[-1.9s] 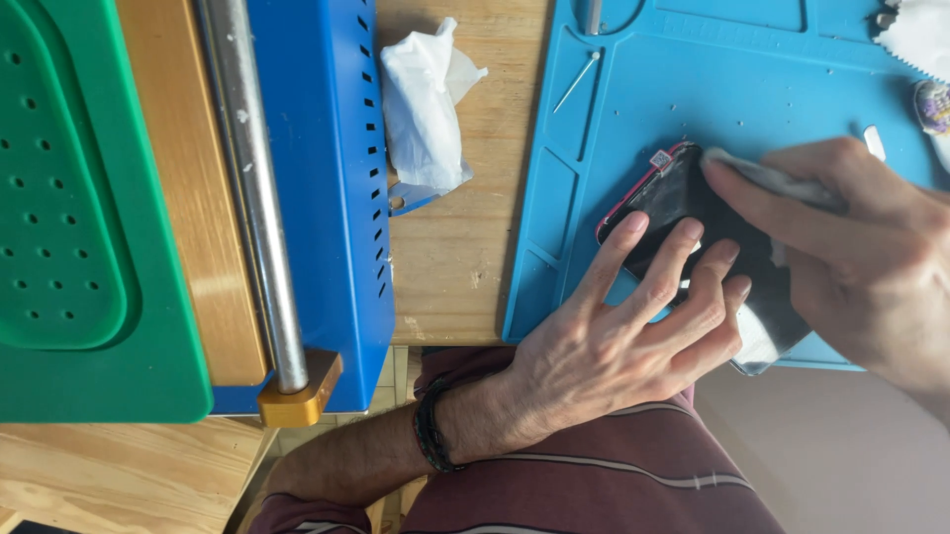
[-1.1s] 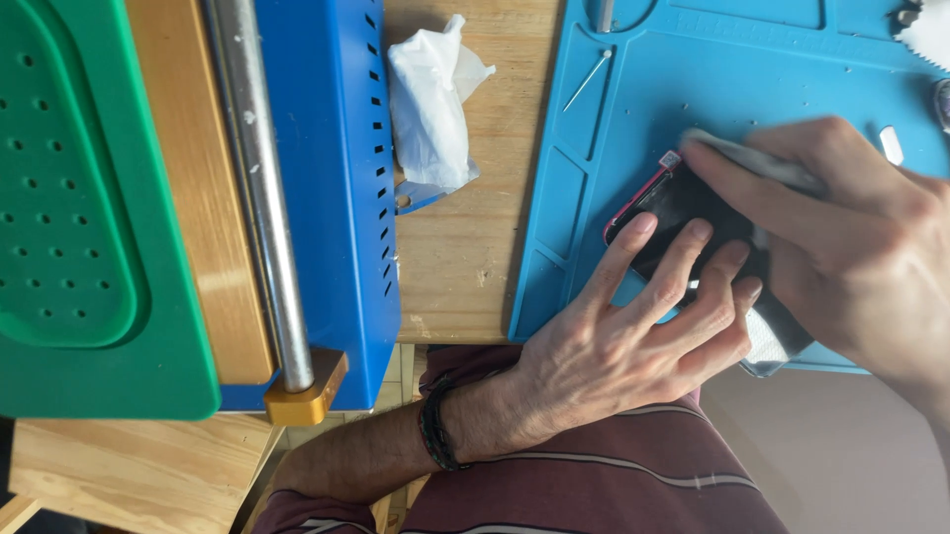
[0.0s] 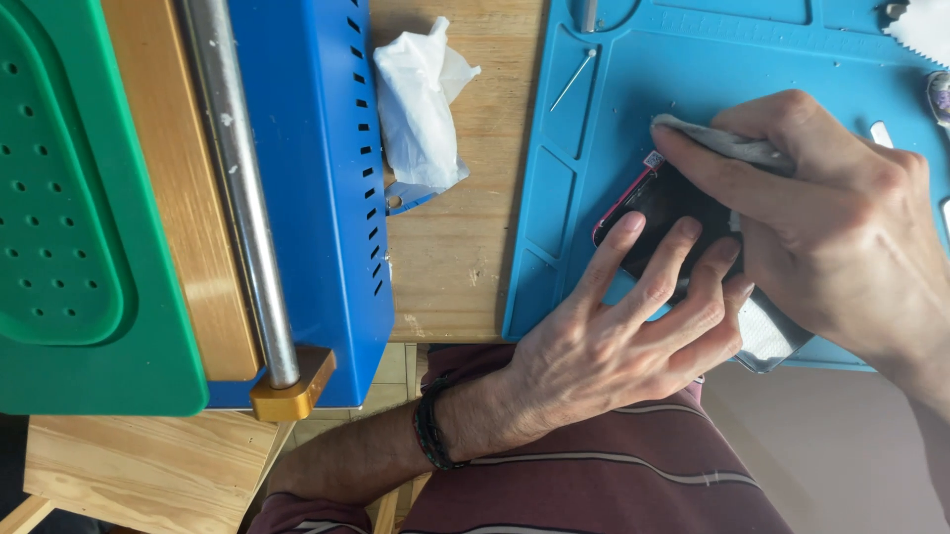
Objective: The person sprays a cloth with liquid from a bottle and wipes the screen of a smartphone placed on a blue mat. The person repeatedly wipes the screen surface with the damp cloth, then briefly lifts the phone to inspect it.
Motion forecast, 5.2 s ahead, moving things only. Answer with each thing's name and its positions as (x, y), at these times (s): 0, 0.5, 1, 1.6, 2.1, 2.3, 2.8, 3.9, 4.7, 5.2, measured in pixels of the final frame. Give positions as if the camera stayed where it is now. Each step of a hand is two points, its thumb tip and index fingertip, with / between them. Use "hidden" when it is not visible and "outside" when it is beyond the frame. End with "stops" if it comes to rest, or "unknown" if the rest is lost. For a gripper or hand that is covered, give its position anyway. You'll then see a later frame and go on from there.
black smartphone with red edge: (707, 254) (711, 253) (710, 262) (731, 261) (742, 301) (737, 286) (741, 286) (740, 284) (753, 286) (747, 289)
grey cleaning cloth: (742, 148) (777, 156) (828, 241) (946, 347) (921, 313) (924, 318) (871, 301) (866, 285) (867, 295) (873, 254)
left hand: (723, 312)/(736, 280) (732, 312)/(740, 284) (732, 303)/(739, 286) (826, 328)/(891, 317) (704, 406)/(760, 392) (773, 336)/(850, 295) (793, 316)/(841, 279) (807, 308)/(839, 275) (797, 311)/(845, 269) (801, 311)/(837, 276)
right hand: (766, 161)/(667, 141) (769, 195)/(703, 159) (828, 259)/(760, 217) (910, 334)/(937, 297) (856, 299)/(871, 273) (881, 310)/(896, 277) (844, 308)/(841, 258) (844, 292)/(833, 251) (848, 300)/(826, 264) (854, 269)/(841, 210)

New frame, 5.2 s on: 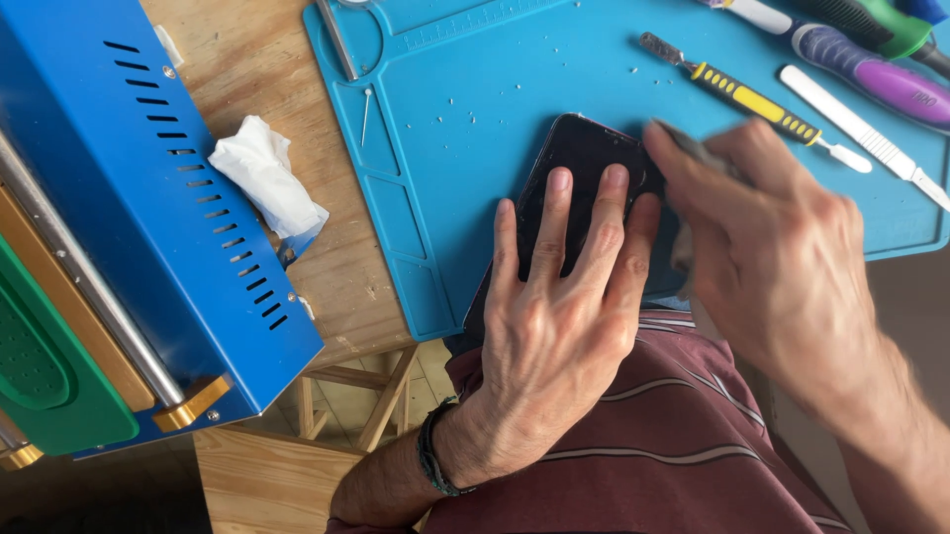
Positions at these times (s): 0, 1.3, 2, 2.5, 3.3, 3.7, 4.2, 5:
black smartphone with red edge: (570, 240) (560, 248) (543, 239) (548, 238) (545, 243) (545, 246) (550, 242) (563, 248)
grey cleaning cloth: (705, 163) (629, 138) (667, 168) (614, 132) (609, 116) (650, 149) (643, 143) (840, 273)
left hand: (628, 245)/(650, 201) (626, 261)/(641, 209) (621, 249)/(631, 208) (605, 266)/(627, 223) (611, 267)/(625, 232) (617, 267)/(634, 223) (623, 252)/(635, 221) (593, 269)/(604, 216)
right hand: (697, 184)/(654, 133) (679, 156)/(589, 122) (693, 170)/(624, 162) (649, 145)/(573, 122) (641, 152)/(571, 122) (666, 163)/(607, 128) (662, 167)/(611, 135) (820, 230)/(810, 176)

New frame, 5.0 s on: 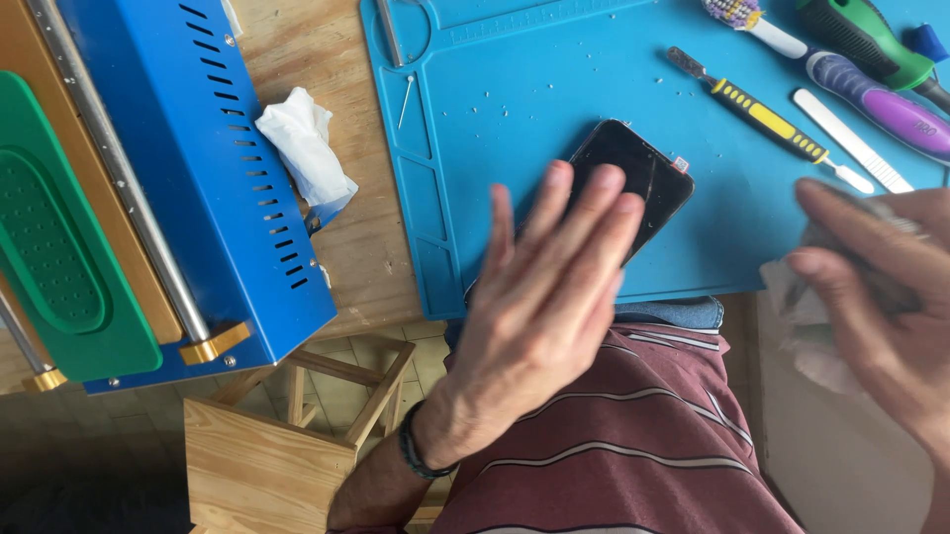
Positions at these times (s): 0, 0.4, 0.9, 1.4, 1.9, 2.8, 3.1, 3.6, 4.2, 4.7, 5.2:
black smartphone with red edge: (582, 234) (586, 244) (573, 243) (564, 244) (584, 230) (585, 226) (578, 236) (566, 239) (512, 306) (550, 132) (566, 114)
grey cleaning cloth: (839, 282) (889, 184) outside stops
left hand: (607, 258)/(623, 205) (535, 345)/(486, 262) (559, 356)/(510, 314) (539, 352)/(513, 335) (555, 354)/(511, 310) (547, 354)/(509, 352) (564, 377)/(530, 299) (548, 391)/(511, 392) (389, 307)/(405, 350) (570, 153)/(535, 82) (587, 114)/(544, 50)

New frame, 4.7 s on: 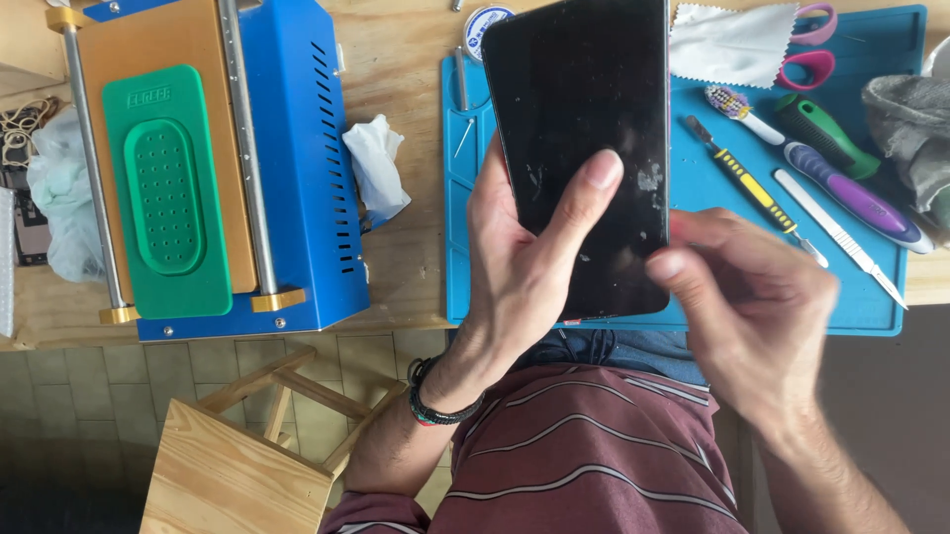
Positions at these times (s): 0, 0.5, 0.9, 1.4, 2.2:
black smartphone with red edge: (586, 156) (597, 150) (600, 183) (545, 176) (587, 230)
left hand: (604, 161)/(581, 118) (616, 144)/(587, 102) (608, 168)/(585, 128) (554, 163)/(531, 119) (591, 213)/(568, 165)
right hand: (670, 248)/(666, 229) (684, 227)/(680, 227) (677, 211)/(685, 219) (648, 235)/(651, 246) (697, 100)/(690, 121)

